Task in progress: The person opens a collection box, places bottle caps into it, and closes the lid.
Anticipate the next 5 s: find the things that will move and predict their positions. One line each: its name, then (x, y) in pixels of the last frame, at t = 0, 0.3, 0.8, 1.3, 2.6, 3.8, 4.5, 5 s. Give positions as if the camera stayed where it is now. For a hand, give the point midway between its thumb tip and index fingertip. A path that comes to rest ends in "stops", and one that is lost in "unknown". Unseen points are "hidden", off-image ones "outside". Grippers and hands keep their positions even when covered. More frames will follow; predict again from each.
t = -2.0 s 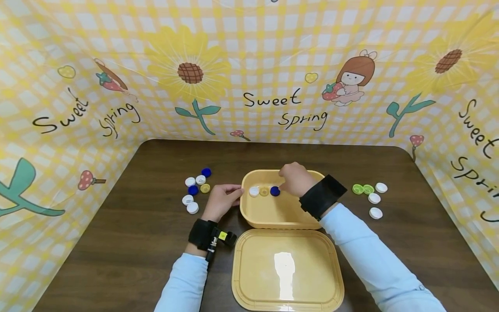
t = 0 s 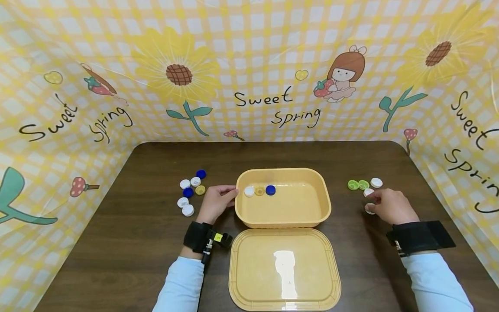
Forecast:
white bottle cap: (370, 208) (370, 208) (370, 208) (370, 208) (332, 176) (284, 182) (278, 189) (277, 189)
right hand: (357, 204) (358, 205) (357, 208) (356, 207) (318, 176) (275, 186) stops

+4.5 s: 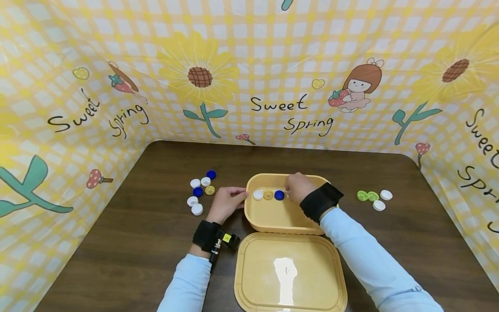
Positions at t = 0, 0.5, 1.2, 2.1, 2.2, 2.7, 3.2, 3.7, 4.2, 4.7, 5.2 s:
right hand: (285, 191) (283, 192) (282, 193) (284, 185) (285, 183) (306, 174) (340, 180) (365, 196) (371, 205) (367, 206) (367, 207)

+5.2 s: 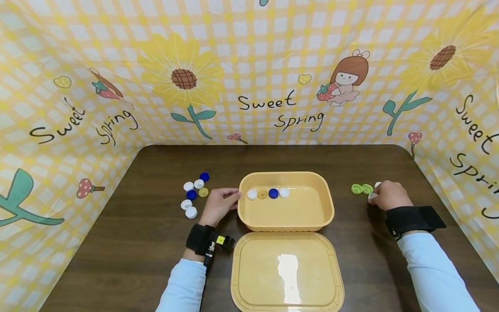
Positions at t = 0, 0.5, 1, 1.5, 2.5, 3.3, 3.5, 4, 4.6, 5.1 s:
white bottle cap: (373, 198) (374, 198) (368, 186) (348, 176) (304, 180) (293, 189) stops
right hand: (361, 201) (362, 201) (357, 186) (336, 175) (295, 182) (289, 188) stops

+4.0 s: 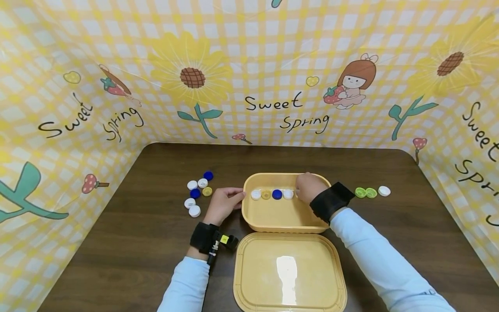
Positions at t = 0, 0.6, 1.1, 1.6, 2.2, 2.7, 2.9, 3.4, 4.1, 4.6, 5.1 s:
right hand: (292, 191) (290, 191) (292, 193) (295, 187) (320, 174) (355, 175) (364, 179) (372, 186) stops

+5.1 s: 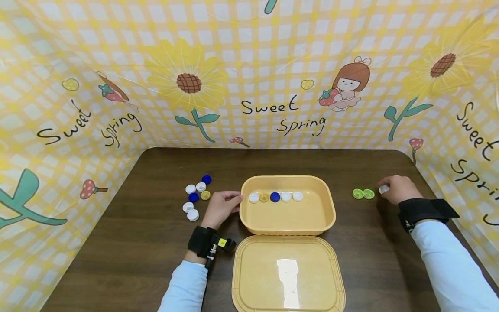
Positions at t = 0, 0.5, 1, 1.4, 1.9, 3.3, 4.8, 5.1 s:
white bottle cap: (384, 189) (377, 180) (356, 169) (332, 171) (300, 180) (251, 206) stops
right hand: (371, 189) (364, 179) (342, 170) (320, 172) (288, 182) (246, 211) (243, 204) (253, 197)

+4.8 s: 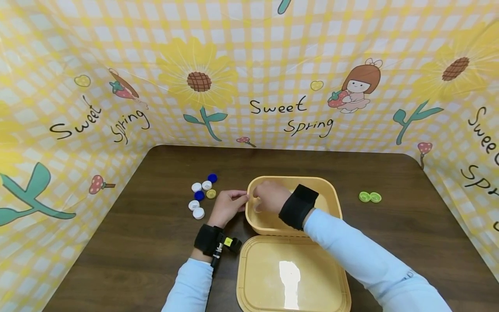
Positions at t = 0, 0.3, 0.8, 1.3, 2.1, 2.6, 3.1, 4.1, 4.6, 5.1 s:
green bottle cap: (375, 198) (375, 198) (375, 198) (375, 198) (376, 197) (375, 197) (377, 197) (376, 183) (347, 173) (314, 181)
right hand: (249, 204) (259, 197) (299, 178) (344, 176) (366, 194) (363, 196) (364, 197) (362, 182) (334, 173) (301, 182)

